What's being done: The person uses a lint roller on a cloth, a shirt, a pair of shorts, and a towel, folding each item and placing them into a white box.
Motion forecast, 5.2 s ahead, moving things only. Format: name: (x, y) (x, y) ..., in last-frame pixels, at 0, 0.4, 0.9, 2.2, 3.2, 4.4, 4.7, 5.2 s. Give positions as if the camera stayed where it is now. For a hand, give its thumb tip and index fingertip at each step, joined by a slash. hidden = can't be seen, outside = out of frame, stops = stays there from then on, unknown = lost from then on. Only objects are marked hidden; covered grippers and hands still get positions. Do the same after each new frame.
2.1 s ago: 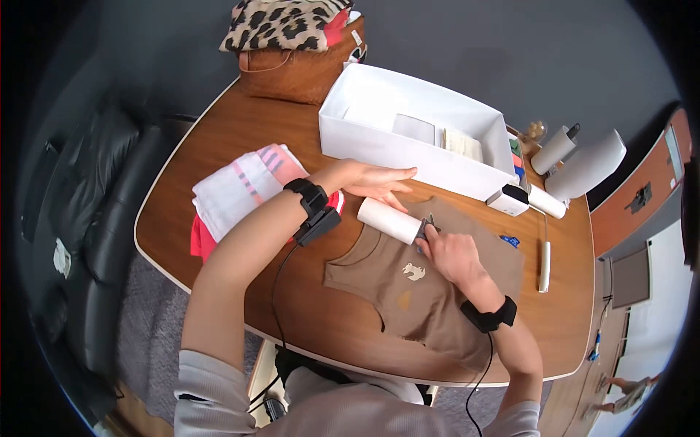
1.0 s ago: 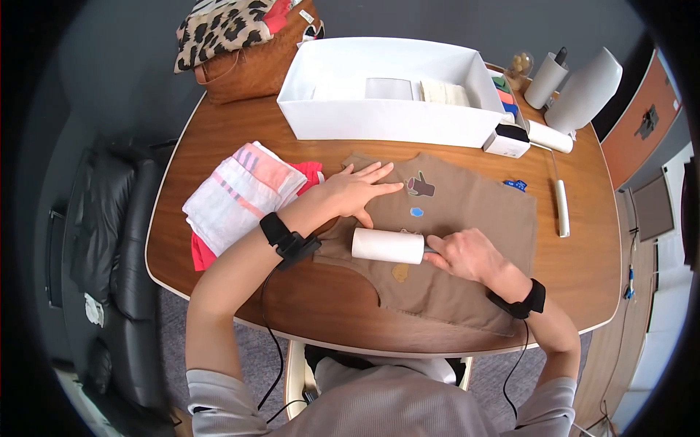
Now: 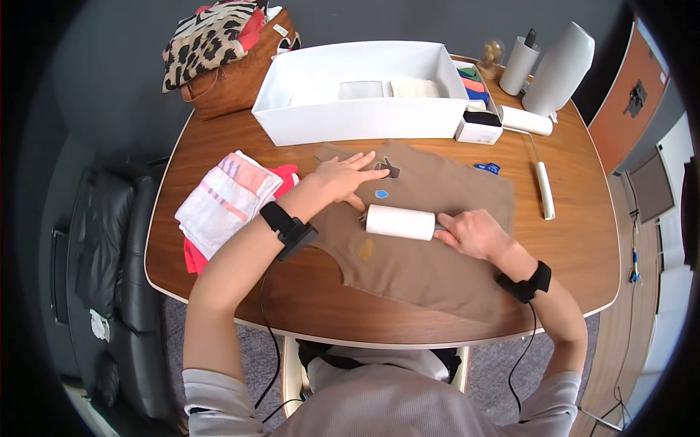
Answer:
brown sleeveless shirt: (413, 243) (413, 243) (413, 243) (413, 243) (391, 204) (381, 213) (387, 217) (404, 227)
white lint roller with dark gray handle: (408, 224) (398, 305) (430, 223) (472, 273) (528, 143) (528, 151) stops
left hand: (358, 211)/(386, 174) (348, 209)/(380, 169) (400, 209)/(415, 183) (450, 232)/(471, 184) (392, 244)/(406, 207) (295, 238)/(298, 232) (299, 219)/(295, 217) (306, 239)/(299, 226)
right hand: (436, 233)/(450, 226) (430, 306)/(440, 293) (458, 232)/(470, 222) (496, 281)/(499, 269) (528, 167)/(533, 169) (522, 174)/(538, 185) (433, 162)/(438, 147) (324, 167)/(319, 161)

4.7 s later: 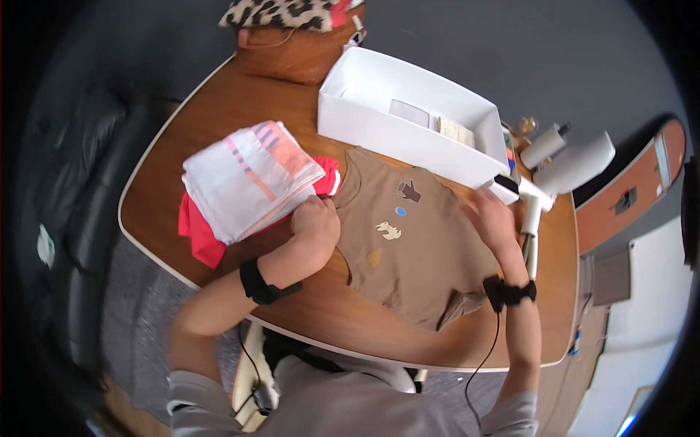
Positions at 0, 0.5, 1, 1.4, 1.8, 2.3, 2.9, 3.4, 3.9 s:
brown sleeveless shirt: (413, 243) (412, 255) (417, 179) (566, 168) (554, 235) (378, 266) (404, 278) (424, 255) (423, 266)
left hand: (325, 217)/(320, 213) (332, 241)/(329, 226) (375, 94)/(361, 88) (574, 95)/(562, 87) (531, 131)/(532, 136) (341, 207)/(338, 204) (343, 214)/(346, 211) (363, 255)/(386, 220) (346, 277)/(387, 227)
right hand: (466, 209)/(474, 197) (363, 175)/(358, 167) (491, 98)/(500, 93) (650, 165)/(653, 158) (607, 274)/(613, 268) (414, 277)/(420, 265) (498, 251)/(497, 244) (472, 289)/(484, 238) (476, 316)/(484, 262)

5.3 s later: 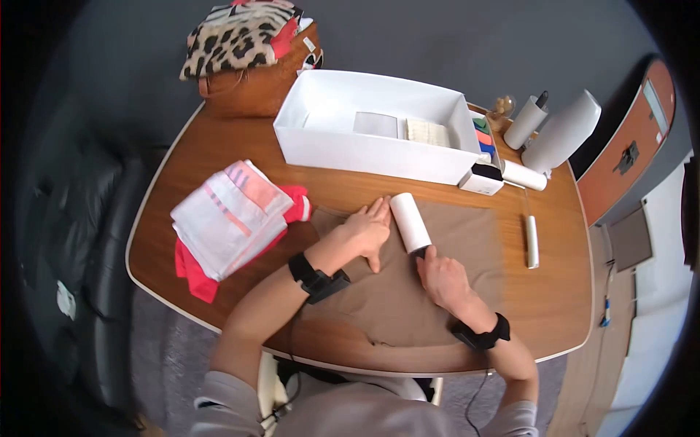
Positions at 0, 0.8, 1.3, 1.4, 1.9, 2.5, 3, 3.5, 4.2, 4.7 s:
white lint roller with dark gray handle: (412, 229) (482, 227) (522, 234) (489, 232) (481, 241) (498, 252) (448, 257) (501, 247) (446, 276) (454, 268)
right hand: (419, 263)/(432, 261) (482, 255)/(491, 259) (512, 263)/(520, 265) (485, 268)/(495, 268) (480, 271)/(489, 271) (489, 290)/(497, 288) (454, 289)/(465, 289) (501, 274)/(510, 279) (458, 304)/(466, 301) (462, 297)/(471, 297)

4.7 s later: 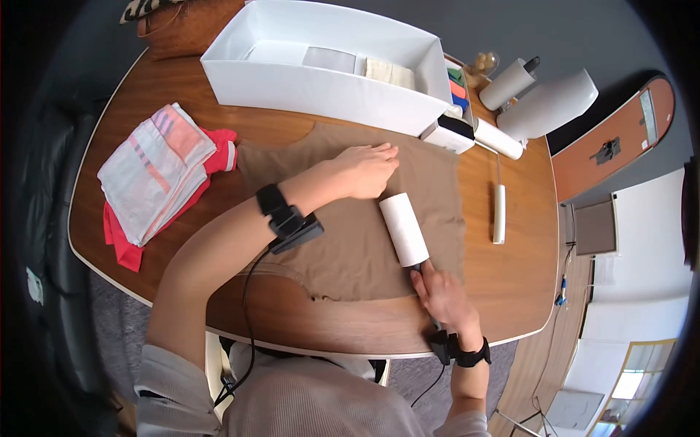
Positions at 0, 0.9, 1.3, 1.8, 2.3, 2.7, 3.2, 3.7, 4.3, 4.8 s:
white lint roller with dark gray handle: (407, 237) (480, 230) (456, 219) (438, 220) (436, 266) (431, 310) (427, 232) (419, 295) (437, 246) (431, 314)
left hand: (385, 192)/(394, 160) (347, 240)/(377, 169) (400, 173)/(401, 157) (431, 195)/(433, 181) unknown
right hand: (414, 273)/(425, 272) (474, 263)/(474, 267) (474, 248)/(480, 241) (468, 220)/(465, 224) (460, 266)/(461, 265) (457, 303)/(462, 304) (458, 225)/(460, 234) (446, 280)/(451, 285) (466, 248)/(465, 260) (456, 302)/(459, 307)

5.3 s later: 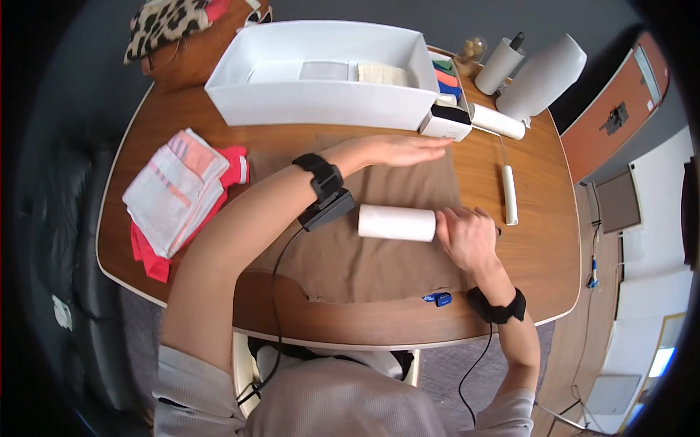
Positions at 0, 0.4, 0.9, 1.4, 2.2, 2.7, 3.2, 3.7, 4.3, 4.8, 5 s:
white lint roller with dark gray handle: (405, 224) (389, 223) (388, 315) (384, 224) (370, 325) (356, 213) (344, 284) (350, 307) (307, 230) (314, 334) (332, 289)
left hand: (446, 157)/(453, 141) (372, 206)/(401, 182) (365, 215)/(402, 180) (382, 212)/(416, 184) (384, 212)/(417, 181) (340, 191)/(362, 154) unknown
right hand: (439, 215)/(449, 227) (419, 217)/(430, 231) (418, 298)/(431, 302) (420, 213)/(430, 225) (401, 303)/(414, 305) (390, 206)/(401, 216) (376, 271)/(391, 276) (383, 284)/(402, 291) (340, 224)/(356, 234) (342, 314)/(361, 313) (368, 280)/(376, 279)

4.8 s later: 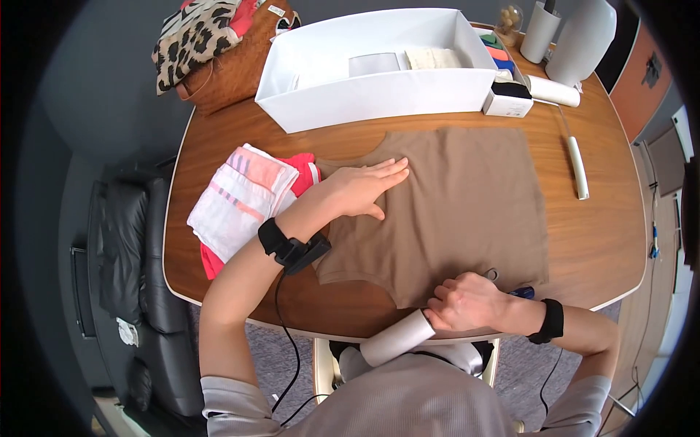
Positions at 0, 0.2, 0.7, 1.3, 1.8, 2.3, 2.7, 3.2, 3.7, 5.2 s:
brown sleeveless shirt: (435, 214) (435, 214) (459, 216) (428, 237) stops
white lint roller with dark gray handle: (404, 334) (422, 286) (504, 196) (445, 186) (446, 149) (447, 121) (457, 116) (396, 201) (369, 141) (387, 248)
left hand: (377, 215)/(405, 172) (375, 216)/(405, 171) (403, 215)/(443, 171) (418, 263)/(444, 239) (420, 265)/(443, 254) (421, 267)/(444, 256) (417, 288)/(445, 279) (419, 290)/(439, 244) (418, 292)/(439, 246) (373, 182)/(374, 167)
right hand: (432, 310)/(450, 308) (458, 274)/(465, 272) (535, 200)/(529, 176) (478, 187)/(485, 192) (470, 140)/(487, 157) (473, 114)/(487, 128) (486, 111)/(494, 121) (412, 175)/(429, 181) (398, 126)/(411, 130) (416, 232)/(434, 239)

